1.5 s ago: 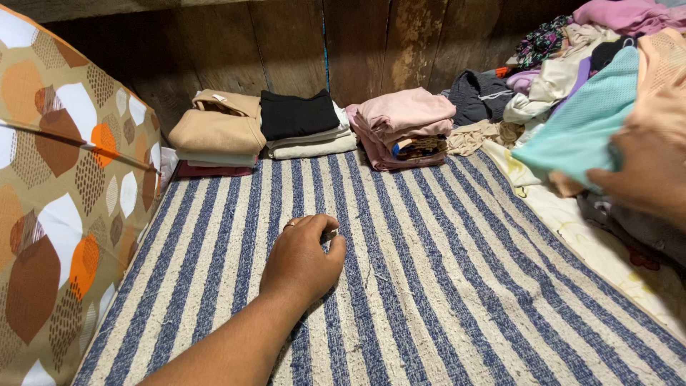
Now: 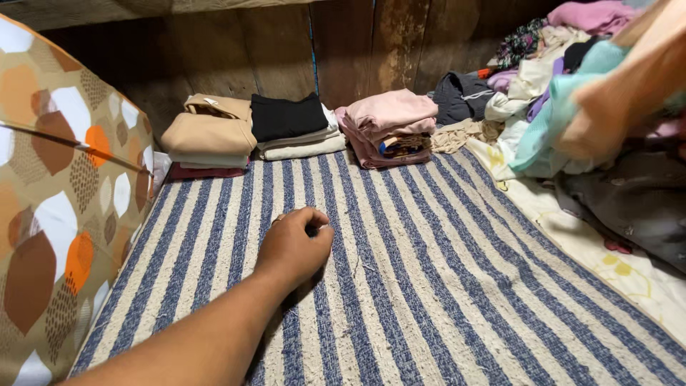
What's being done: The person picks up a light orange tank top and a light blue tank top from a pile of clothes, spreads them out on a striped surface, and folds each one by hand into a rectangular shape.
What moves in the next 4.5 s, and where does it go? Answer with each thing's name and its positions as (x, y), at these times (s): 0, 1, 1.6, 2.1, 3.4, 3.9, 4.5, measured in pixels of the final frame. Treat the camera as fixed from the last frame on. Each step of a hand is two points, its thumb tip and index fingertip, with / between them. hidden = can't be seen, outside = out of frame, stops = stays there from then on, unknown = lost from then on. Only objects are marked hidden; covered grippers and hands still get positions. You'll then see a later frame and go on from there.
light orange mesh tank top: (627, 91) (373, 226) (350, 93) (372, 223) (396, 234) (388, 236) (400, 215)
left hand: (327, 229)/(324, 225) (395, 283)/(368, 261) (241, 12)/(247, 2) (352, 277)/(336, 237) (306, 214)/(308, 204) (334, 181)/(354, 188) (333, 197)/(347, 198)
right hand: (563, 95)/(575, 96) (403, 197)/(389, 181) (481, 27)/outside (439, 178)/(423, 182) (459, 169)/(442, 165) (411, 208)/(414, 175) (449, 158)/(445, 150)

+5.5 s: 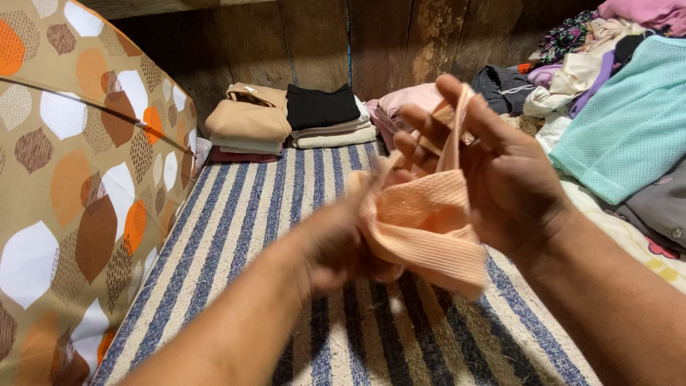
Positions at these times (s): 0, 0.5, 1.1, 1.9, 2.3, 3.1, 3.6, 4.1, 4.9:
light orange mesh tank top: (427, 220) (357, 193) (379, 242) (408, 200) (400, 211) (395, 223) (392, 196) (383, 45) (384, 294)
left hand: (388, 161)/(422, 193) (255, 146)/(298, 143) (321, 253)/(321, 264) (315, 226)/(318, 223) (315, 193)/(298, 183) (326, 267)/(322, 238) (292, 183)/(280, 178) outside (333, 209)/(316, 196)
right hand: (477, 95)/(436, 88) (593, 62)/(545, 80) (419, 273)/(428, 275) (460, 167)/(476, 125) (491, 159)/(488, 150) (461, 258)/(446, 230) (482, 176)/(481, 184) (523, 122)/(515, 121) (444, 243)/(437, 227)

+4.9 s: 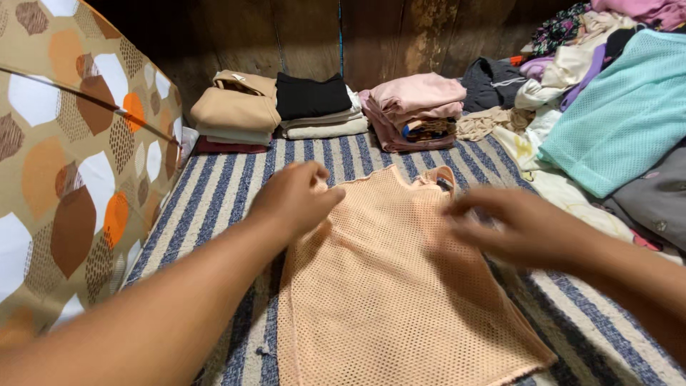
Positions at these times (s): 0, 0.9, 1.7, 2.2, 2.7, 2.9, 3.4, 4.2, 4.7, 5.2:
light orange mesh tank top: (391, 284) (394, 275) (388, 251) (385, 244) (382, 239) (390, 245) (382, 254) (369, 259) (380, 268) (386, 265)
left hand: (340, 196)/(322, 182) (276, 175)/(271, 177) (293, 185)/(280, 183) (288, 174)/(287, 191) (296, 201)/(284, 205) (300, 200)/(287, 205) (284, 191)/(270, 188) (274, 291)/(268, 304) (345, 277)/(320, 249) (378, 288)/(338, 240)
right hand: (456, 234)/(448, 216) (409, 150)/(417, 137) (347, 335)/(333, 346) (390, 297)/(378, 313) (415, 269)/(414, 281) (403, 303)/(406, 309) (359, 374)/(349, 356) (318, 374)/(312, 369) (455, 200)/(466, 197) (501, 195)/(501, 191)

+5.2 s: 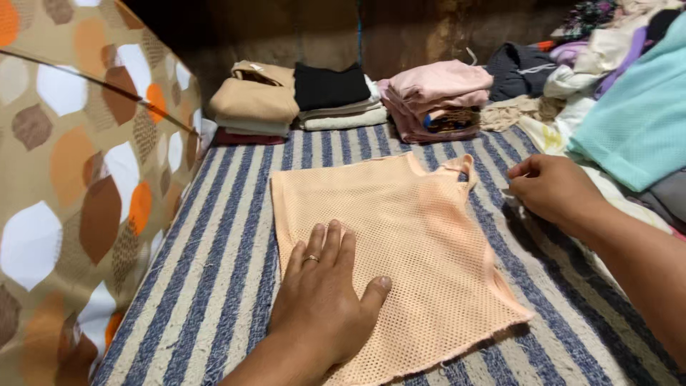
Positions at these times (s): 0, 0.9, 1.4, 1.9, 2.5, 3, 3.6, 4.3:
light orange mesh tank top: (394, 257) (392, 255) (392, 255) (393, 258) (400, 248) (408, 245) (398, 238) (399, 240)
left hand: (387, 280)/(347, 232) (385, 280)/(347, 234) (387, 280)/(346, 234) (387, 280)/(348, 234) (383, 276)/(346, 233) (385, 280)/(348, 234) (538, 341)/(489, 290) (518, 291)/(513, 266)
right hand: (511, 188)/(512, 185) (445, 204)/(449, 201) (455, 188)/(458, 188) (468, 203)/(467, 200) (553, 169)/(528, 149) (598, 182)/(581, 167) (579, 197)/(584, 192) (597, 201)/(594, 202)

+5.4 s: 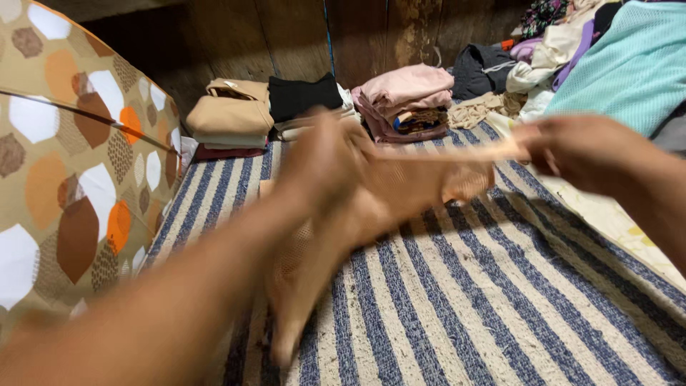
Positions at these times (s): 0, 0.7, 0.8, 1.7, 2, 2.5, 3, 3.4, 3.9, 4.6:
light orange mesh tank top: (359, 209) (370, 169) (405, 197) (412, 203) (417, 196) (401, 200) (405, 199) (388, 207) (376, 215) (365, 231)
left hand: (348, 147)/(361, 161) (393, 230)/(391, 226) (420, 272)/(413, 272) (448, 289)/(443, 284) (422, 277)/(416, 263) (381, 266)/(376, 242) (301, 202)/(301, 198) (265, 265)/(263, 256) (245, 266)/(248, 253) (253, 288)/(261, 282)
right hand: (525, 143)/(512, 148) (536, 165)/(522, 164) (546, 191)/(536, 188) (530, 204)/(527, 185) (408, 235)/(399, 234) (385, 263)/(388, 257) (394, 254)/(393, 256) (392, 268)/(397, 272) (393, 281)/(400, 283) (385, 262)/(388, 263)

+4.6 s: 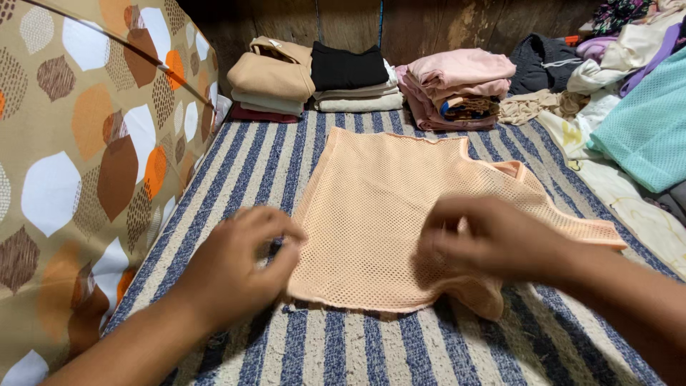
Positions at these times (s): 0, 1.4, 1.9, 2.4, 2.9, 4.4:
light orange mesh tank top: (407, 214) (417, 232) (411, 235) (402, 239) (400, 236) (422, 214)
left hand: (289, 252)/(296, 248) (348, 236)/(379, 230) (348, 233)/(368, 221) (327, 211)/(314, 207) (328, 211)/(315, 213) (323, 254)/(305, 249)
right hand: (425, 248)/(425, 250) (329, 133)/(335, 124) (369, 120)/(371, 122) (379, 121)/(381, 116) (381, 115)/(385, 109) (394, 67)/(393, 77)

